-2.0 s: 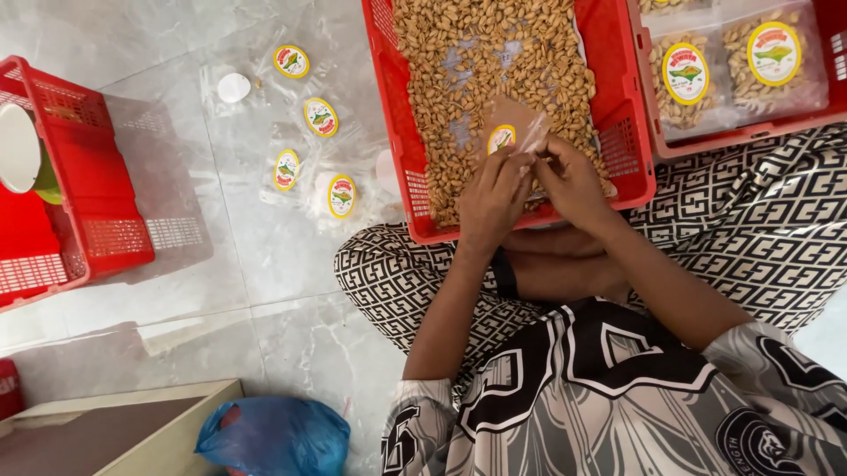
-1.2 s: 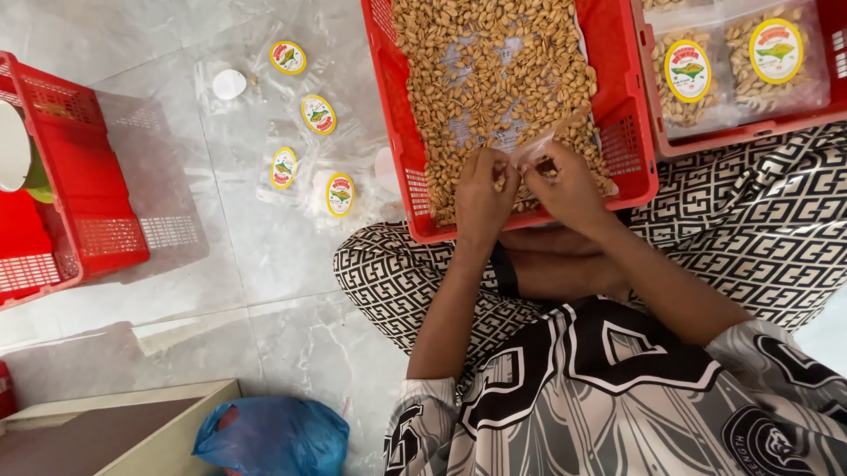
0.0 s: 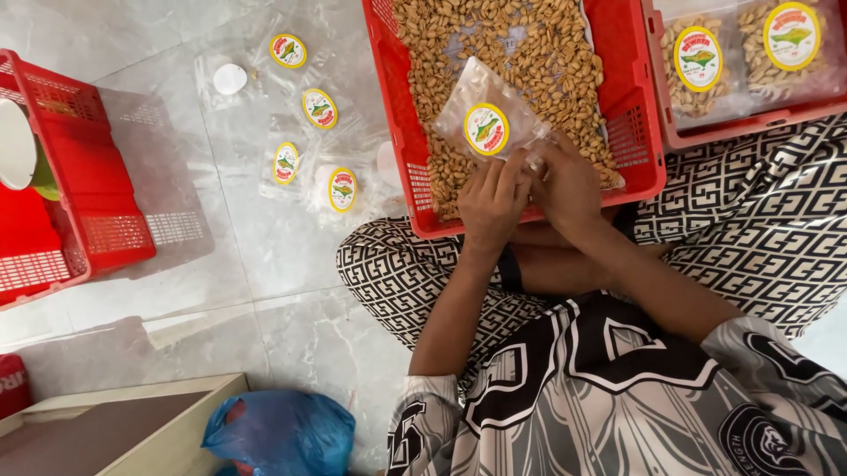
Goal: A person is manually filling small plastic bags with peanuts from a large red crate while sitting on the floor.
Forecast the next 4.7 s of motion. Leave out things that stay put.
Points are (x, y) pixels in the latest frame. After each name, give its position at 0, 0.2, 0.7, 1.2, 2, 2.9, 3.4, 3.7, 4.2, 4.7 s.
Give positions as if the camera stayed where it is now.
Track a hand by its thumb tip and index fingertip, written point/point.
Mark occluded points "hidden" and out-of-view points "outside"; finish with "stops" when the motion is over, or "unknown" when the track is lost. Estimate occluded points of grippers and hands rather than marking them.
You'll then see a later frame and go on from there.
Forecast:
clear plastic zip bag with yellow oval label: (488, 123) (492, 129) (505, 137) (503, 144) (458, 147) (418, 146) (463, 143) (472, 142) (485, 143) (480, 143)
metal spoon: hidden hidden hidden hidden (520, 160) (451, 121) (501, 146) (535, 164) (582, 113) (534, 107)
left hand: (515, 167)/(526, 148) (519, 174)/(533, 154) (531, 185)/(507, 133) (523, 191)/(519, 117) (505, 155)/(444, 125) (475, 144)/(407, 123) (493, 151)/(443, 121) (498, 156)/(454, 122) (507, 167)/(470, 127) (507, 158)/(464, 123)
right hand: (521, 168)/(530, 162) (522, 164)/(526, 162) (534, 155)/(521, 146) (512, 179)/(517, 151) (550, 178)/(560, 175) (478, 133)/(468, 121) (533, 145)/(519, 139) (548, 163)/(526, 167) (620, 105)/(588, 105) (610, 128)/(555, 112)

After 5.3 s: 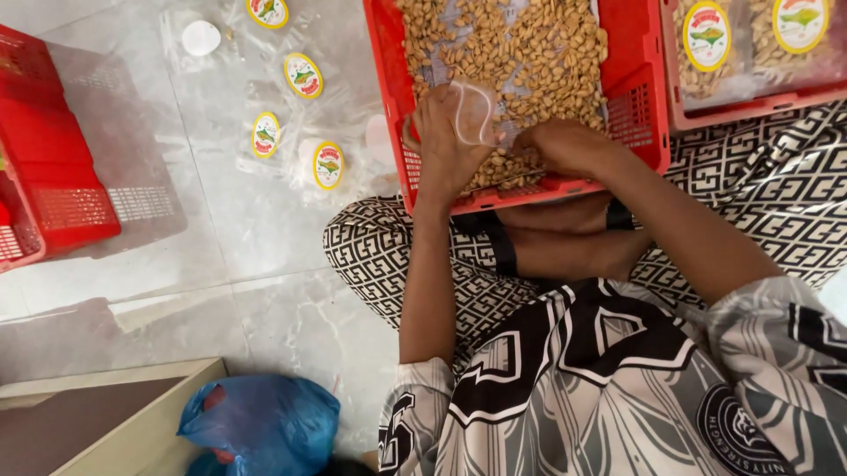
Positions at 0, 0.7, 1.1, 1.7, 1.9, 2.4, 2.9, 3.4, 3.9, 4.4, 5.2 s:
clear plastic zip bag with yellow oval label: (472, 115) (471, 118) (473, 120) (428, 139) (417, 142) (401, 140) (455, 123) (450, 113) (497, 101) (483, 83) (432, 79)
metal spoon: (555, 101) (575, 123) (517, 111) (553, 143) (546, 144) (524, 147) (571, 82) (471, 129) (538, 82) (605, 43) (487, 159)
left hand: (502, 133)/(458, 92) (504, 136)/(454, 93) (504, 139)/(454, 92) (426, 145)/(407, 96) (384, 139)/(418, 114) (386, 134)/(370, 107) (484, 126)/(431, 94) (486, 127)/(433, 90) (464, 140)/(380, 90) (450, 126)/(434, 95) (397, 123)/(386, 102)
right hand: (550, 164)/(514, 151) (604, 121)/(580, 123) (587, 137)/(521, 110) (584, 162)/(583, 160) (524, 166)/(511, 160) (544, 146)/(525, 143) (606, 78)/(584, 71) (463, 149)/(463, 129) (554, 71)/(538, 72) (667, 24)/(650, 41) (502, 157)/(489, 157)

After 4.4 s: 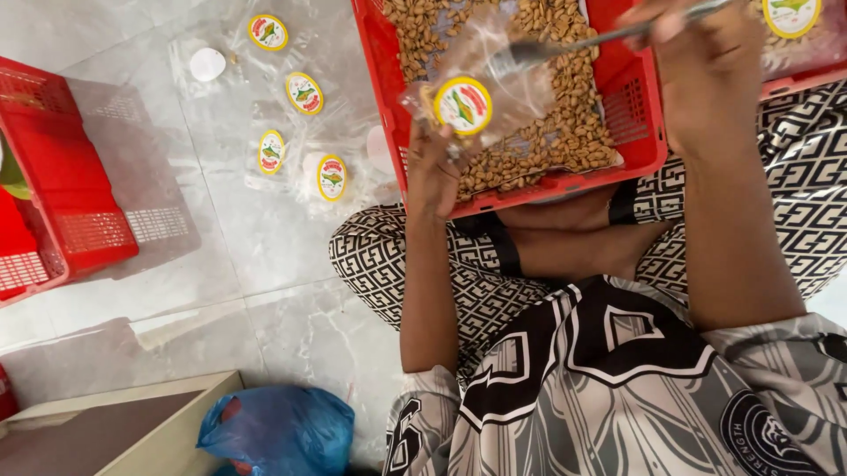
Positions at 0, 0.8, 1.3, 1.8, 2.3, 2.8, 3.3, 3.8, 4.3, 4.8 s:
clear plastic zip bag with yellow oval label: (482, 86) (432, 86) (427, 91) (459, 82) (477, 89) (449, 78) (470, 81) (448, 81) (460, 81) (455, 82)
metal spoon: (598, 38) (491, 161) (506, 155) (578, 68) (616, 44) (601, 28) (506, 157) (553, 107) (595, 34) (587, 29)
left hand: (452, 131)/(434, 101) (400, 131)/(388, 111) (399, 137)/(393, 120) (427, 126)/(407, 103) (442, 128)/(431, 116) (431, 128)/(440, 121) (437, 125)/(422, 124) (424, 128)/(420, 112) (432, 128)/(424, 123) (430, 129)/(425, 112)
right hand: (658, 15)/(644, 33) (506, 158)/(493, 159) (519, 149)/(511, 148) (638, 51)/(618, 54) (684, 29)/(662, 31) (654, 24)/(635, 15) (516, 153)/(509, 153) (586, 92)/(571, 93) (639, 21)/(620, 25) (645, 24)/(625, 26)

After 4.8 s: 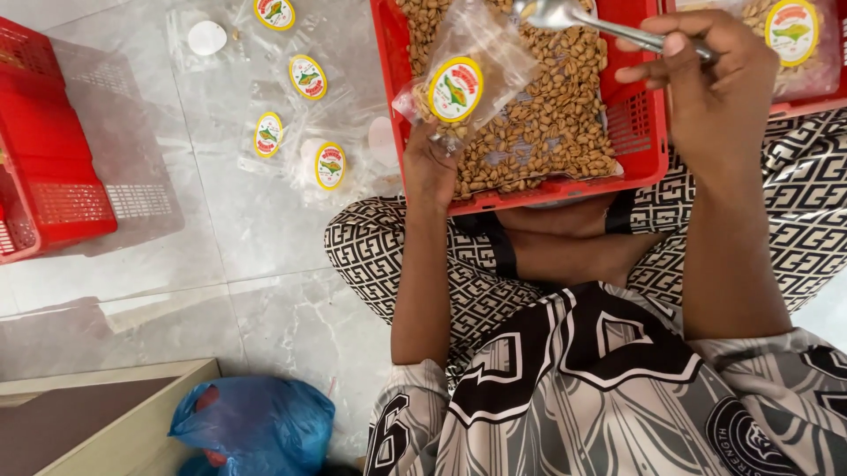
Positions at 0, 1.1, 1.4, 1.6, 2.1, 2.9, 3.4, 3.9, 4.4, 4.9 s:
clear plastic zip bag with yellow oval label: (466, 75) (448, 74) (465, 73) (478, 73) (469, 68) (540, 87) (539, 140) (536, 134) (539, 122) (546, 122)
metal spoon: (611, 29) (516, 144) (573, 73) (614, 6) (572, 30) (596, 128) hidden hidden hidden hidden
left hand: (437, 120)/(432, 103) (418, 130)/(405, 107) (430, 125)/(408, 101) (442, 126)/(430, 123) (438, 121)/(426, 98) (500, 146)/(478, 108) (542, 153)/(538, 129) (525, 142)/(524, 133) (548, 154)/(530, 132) (562, 159)/(534, 113)
right hand: (671, 27)/(648, 30) (539, 138)/(522, 136) (610, 71)/(591, 68) (661, 11)/(644, 3) (611, 29)/(594, 23) (558, 140)/(563, 106) (541, 122)/(538, 118) (529, 145)/(524, 140) (539, 158)/(535, 160) (547, 131)/(559, 146)

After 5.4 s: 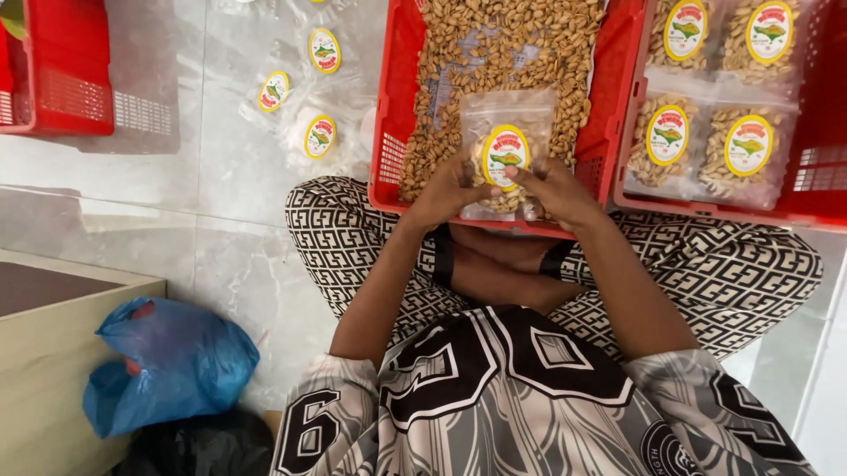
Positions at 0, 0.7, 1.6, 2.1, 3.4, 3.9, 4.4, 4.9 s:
clear plastic zip bag with yellow oval label: (506, 152) (503, 159) (506, 175) (504, 171) (506, 202) stops
left hand: (511, 191)/(503, 142) (506, 174)/(504, 145) (511, 167)/(502, 174) (504, 174)/(498, 164) (514, 173)/(508, 163) (516, 176)/(509, 166) (508, 170)/(502, 161) (513, 171)/(506, 168)
right hand: (502, 162)/(509, 182) (481, 188)/(509, 213) (500, 183)/(497, 184) (498, 215)/(491, 195) (523, 156)/(533, 167) (510, 174)/(519, 170) (514, 174)/(522, 148) (509, 170)/(515, 168)

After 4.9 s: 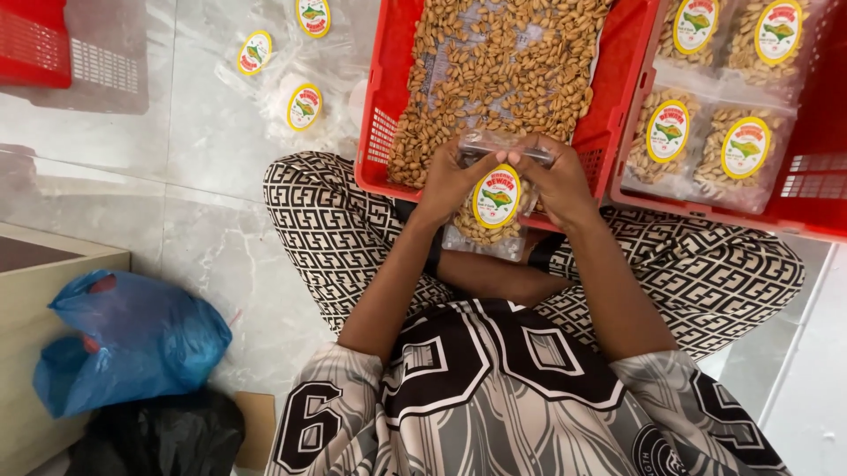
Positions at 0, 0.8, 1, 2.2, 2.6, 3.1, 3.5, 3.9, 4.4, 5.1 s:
clear plastic zip bag with yellow oval label: (495, 196) (499, 190) (500, 188) (498, 180) (501, 191) (499, 185) (500, 157) (513, 152) (508, 168) (519, 136)
left hand: (509, 158)/(502, 154) (500, 145)/(498, 139) (500, 143)/(496, 137) (474, 124)/(481, 137) (514, 145)/(506, 141) (483, 139)/(489, 149) (483, 122)/(490, 133) (515, 148)/(510, 151) (526, 141)/(515, 159) (522, 163)/(509, 138)
right hand: (504, 157)/(511, 155) (511, 146)/(517, 148) (511, 143)/(518, 145) (533, 129)/(536, 140) (506, 148)/(512, 148) (519, 133)/(514, 144) (493, 173)/(493, 167) (513, 142)/(503, 153) (521, 156)/(513, 149) (516, 140)/(510, 150)

